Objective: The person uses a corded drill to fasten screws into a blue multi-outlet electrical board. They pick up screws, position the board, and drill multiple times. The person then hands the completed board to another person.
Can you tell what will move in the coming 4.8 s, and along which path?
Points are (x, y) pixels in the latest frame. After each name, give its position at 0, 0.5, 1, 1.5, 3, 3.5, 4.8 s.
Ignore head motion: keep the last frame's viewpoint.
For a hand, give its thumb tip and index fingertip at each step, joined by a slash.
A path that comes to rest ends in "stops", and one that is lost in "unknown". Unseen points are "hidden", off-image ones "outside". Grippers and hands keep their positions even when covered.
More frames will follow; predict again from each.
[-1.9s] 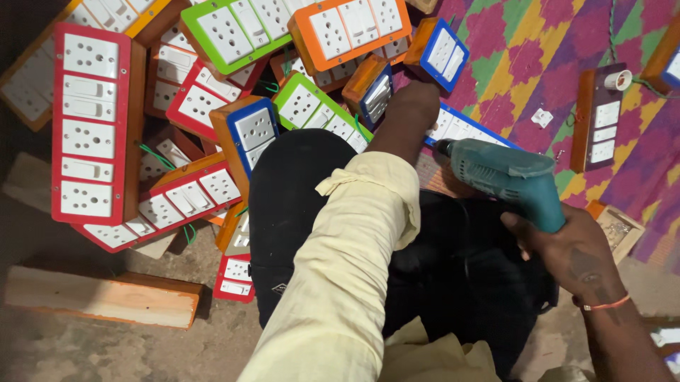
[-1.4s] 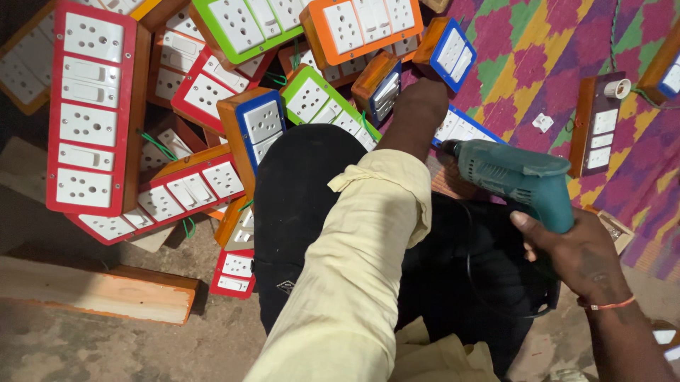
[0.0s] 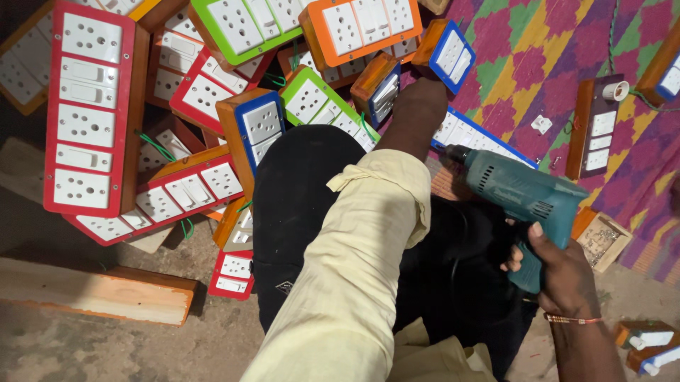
teal corded drill: (526, 199) (554, 224) (535, 248) (511, 252) (518, 262) (519, 269) (498, 252)
long blue multi-outlet board: (478, 141) (482, 146) (479, 147) (436, 154) (463, 156) stops
left hand: (436, 103)/(436, 98) (437, 114)/(436, 102) (425, 136)/(438, 93) (402, 151)/(410, 105) (522, 206)/(520, 199) (527, 205)/(520, 201) (426, 114)/(419, 108)
right hand: (533, 222)/(511, 222) (583, 255)/(538, 245) (566, 282)/(520, 268) (529, 275)/(491, 267) (526, 271)/(501, 271) (524, 271)/(504, 271) (512, 280)/(480, 271)

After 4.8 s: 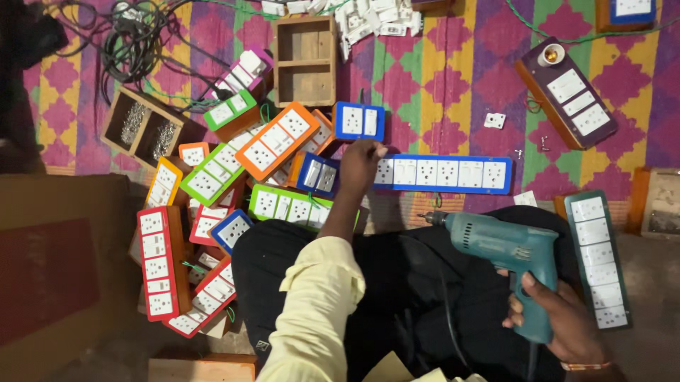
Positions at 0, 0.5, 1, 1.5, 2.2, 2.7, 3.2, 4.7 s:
teal corded drill: (508, 246) (506, 243) (507, 242) (507, 242) (509, 241) (506, 238) (517, 231) (452, 142)
long blue multi-outlet board: (440, 174) (440, 174) (440, 174) (440, 174) (440, 174) (440, 174) (440, 174) (449, 157)
left hand: (385, 150)/(379, 148) (389, 150)/(383, 146) (387, 147)/(381, 144) (387, 148)/(383, 145) (386, 146)/(382, 144) (389, 144)/(384, 143) (380, 142)/(378, 133) (398, 151)/(397, 134)
right hand: (526, 274)/(502, 270) (525, 271)/(502, 268) (527, 270)/(502, 267) (524, 270)/(500, 267) (525, 270)/(501, 266) (525, 267)/(500, 264) (535, 263)/(511, 261) (465, 170)/(473, 179)

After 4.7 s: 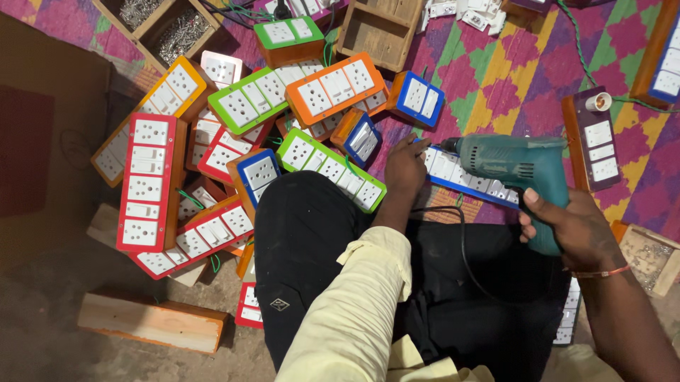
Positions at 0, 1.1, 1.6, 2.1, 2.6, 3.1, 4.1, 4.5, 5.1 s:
teal corded drill: (517, 166) (524, 161) (522, 160) (516, 156) (507, 149) (503, 145) (500, 140) stops
left hand: (423, 156)/(428, 140) (425, 151)/(431, 139) (425, 150)/(431, 138) (424, 151)/(430, 138) (426, 151)/(420, 128) stops
right hand: (525, 193)/(522, 203) (532, 184)/(526, 194) (532, 184)/(526, 193) (523, 185)/(521, 195) (507, 182)/(516, 190) (505, 177)/(509, 179) (499, 175)/(513, 189) (498, 174)/(507, 180) (497, 170)/(510, 178)

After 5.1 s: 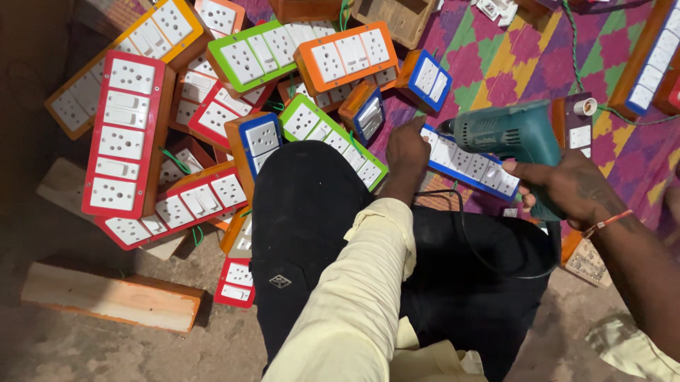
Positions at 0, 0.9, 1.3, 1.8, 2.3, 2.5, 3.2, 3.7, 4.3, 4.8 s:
teal corded drill: (513, 135) (492, 256) (486, 255) (488, 251) (488, 251) (495, 247) (492, 235) (489, 235) stops
left hand: (425, 137)/(424, 115) (423, 131)/(423, 115) (487, 209)/(490, 191) (484, 252)/(493, 228) (492, 259)/(498, 239) (496, 261)/(505, 241) (501, 260)/(511, 239) (499, 261)/(512, 240) (501, 264)/(514, 241) (504, 265)/(514, 239)
right hand: (507, 168)/(517, 177) (492, 286)/(475, 273) (484, 266)/(464, 268) (485, 292)/(477, 264) (548, 251)/(547, 251) (537, 260)/(540, 256) (575, 243)/(567, 247) (488, 200)/(483, 198) (491, 202)/(489, 202) (486, 215)/(490, 213)

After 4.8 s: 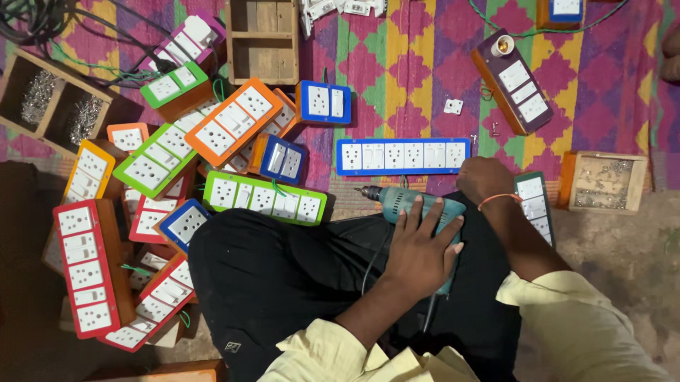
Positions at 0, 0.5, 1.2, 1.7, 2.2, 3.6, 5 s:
long blue multi-outlet board: (404, 156) (392, 147) stops
left hand: (458, 247)/(460, 216) (463, 256)/(461, 215) (467, 255)/(464, 213) (469, 256)/(464, 214) (469, 256)/(466, 214) (470, 254)/(465, 212) (454, 275)/(403, 217)
right hand: (461, 183)/(466, 179) (450, 171)/(446, 170) (447, 181)/(450, 183) (462, 158)/(461, 154) (453, 154)/(454, 151) (449, 156)/(450, 150) (428, 235)/(410, 233)

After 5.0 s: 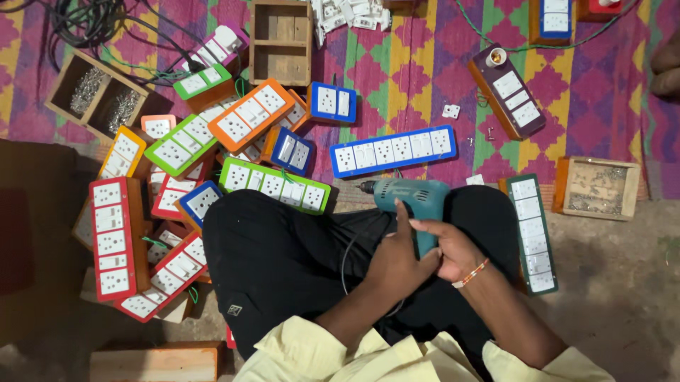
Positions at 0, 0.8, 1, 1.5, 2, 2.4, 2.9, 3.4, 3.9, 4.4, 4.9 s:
teal corded drill: (416, 204) (614, 194) (545, 201) (527, 179) (522, 182) (524, 186) (526, 190) (525, 191) (522, 194) (519, 193) (512, 195)
left hand: (439, 257)/(395, 203) (522, 370)/(521, 343) (438, 162)/(431, 157) (438, 169)/(438, 154) stops
right hand: (418, 224)/(403, 224) (558, 261)/(566, 245) (545, 252)/(552, 247) (537, 223)/(543, 227) (523, 222)/(535, 229) (526, 225)/(535, 230) (527, 229)/(532, 232) (523, 231)/(530, 238) (522, 236)/(526, 239) (522, 242)/(525, 240) (514, 242)/(516, 236)

